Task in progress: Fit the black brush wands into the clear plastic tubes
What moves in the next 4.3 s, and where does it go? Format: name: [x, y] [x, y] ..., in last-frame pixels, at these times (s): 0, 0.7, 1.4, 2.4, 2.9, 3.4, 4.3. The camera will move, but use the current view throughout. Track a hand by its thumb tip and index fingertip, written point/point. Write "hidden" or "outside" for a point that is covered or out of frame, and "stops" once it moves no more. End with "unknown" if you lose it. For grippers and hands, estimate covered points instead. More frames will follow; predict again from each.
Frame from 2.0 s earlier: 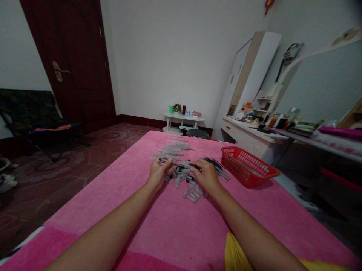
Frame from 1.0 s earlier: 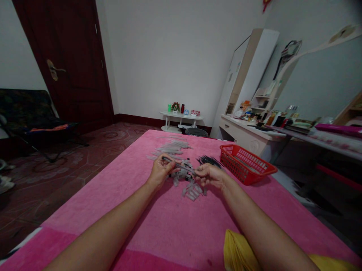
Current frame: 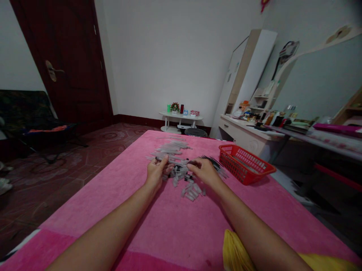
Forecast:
clear plastic tube: [168, 162] [183, 159] hidden hidden hidden hidden hidden
left hand: [169, 156]/[165, 159] [175, 159]/[175, 160] [160, 165]/[164, 160] [157, 165]/[157, 164] [159, 164]/[164, 161] [162, 165]/[168, 162] [164, 165]/[169, 163]
right hand: [188, 165]/[188, 170] [194, 162]/[194, 168] [230, 154]/[227, 151] [214, 173]/[213, 173] [219, 163]/[218, 163] [204, 161]/[204, 163] [204, 161]/[204, 162]

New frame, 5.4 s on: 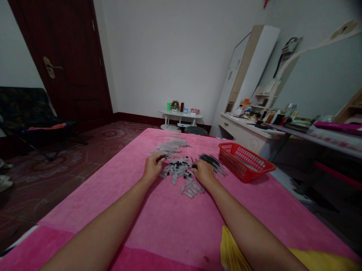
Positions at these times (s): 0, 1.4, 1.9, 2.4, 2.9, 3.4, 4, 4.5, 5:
clear plastic tube: [162, 158] [171, 163] [171, 165] [172, 164] [173, 165] [173, 165] [173, 165] [172, 165] [160, 151]
left hand: [164, 159]/[168, 155] [171, 166]/[177, 163] [172, 168]/[178, 165] [174, 169]/[180, 167] [174, 169]/[179, 167] [174, 169]/[180, 167] [175, 169]/[180, 168] [174, 170]/[180, 168] [166, 156]/[165, 153]
right hand: [192, 169]/[193, 167] [188, 167]/[186, 163] [189, 167]/[186, 164] [189, 163]/[189, 168] [188, 166]/[188, 169] [190, 165]/[190, 171] [189, 165]/[190, 170] [189, 165]/[191, 174] [192, 174]/[189, 172]

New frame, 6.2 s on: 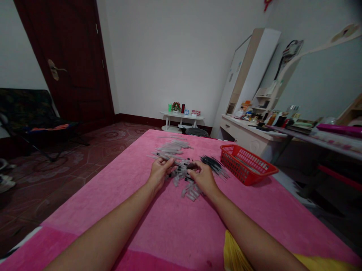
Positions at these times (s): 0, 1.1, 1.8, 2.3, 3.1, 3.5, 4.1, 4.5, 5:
clear plastic tube: [166, 160] [165, 161] [165, 160] [167, 160] [169, 162] [170, 163] [181, 162] [252, 148] hidden
black brush wand: hidden [197, 170] [193, 166] [190, 164] [188, 164] [187, 164] hidden hidden hidden
left hand: [175, 159]/[171, 159] [174, 159]/[169, 160] [173, 158]/[169, 159] [175, 159]/[171, 159] [177, 160]/[174, 160] [177, 162]/[175, 161] [181, 159]/[181, 158] [158, 163]/[160, 158] [158, 165]/[159, 164]
right hand: [189, 171]/[188, 168] [196, 172]/[195, 170] [191, 168]/[192, 171] [191, 166]/[191, 169] [192, 166]/[190, 168] [192, 166]/[191, 170] [190, 165]/[192, 172] [249, 149]/[249, 147] [230, 154]/[229, 152]

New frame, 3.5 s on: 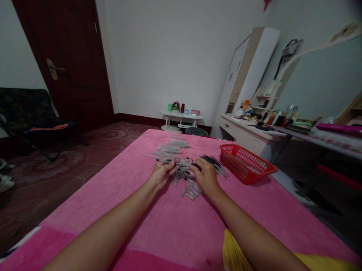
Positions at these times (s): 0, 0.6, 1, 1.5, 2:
clear plastic tube: [170, 163] [180, 161] [251, 148] hidden hidden
left hand: [176, 161]/[175, 161] [180, 158]/[180, 157] [157, 162]/[159, 157] [157, 164]/[159, 164] [171, 165]/[173, 164]
right hand: [191, 166]/[190, 169] [189, 165]/[192, 172] [248, 148]/[249, 146] [230, 153]/[228, 151] [209, 177]/[206, 174]

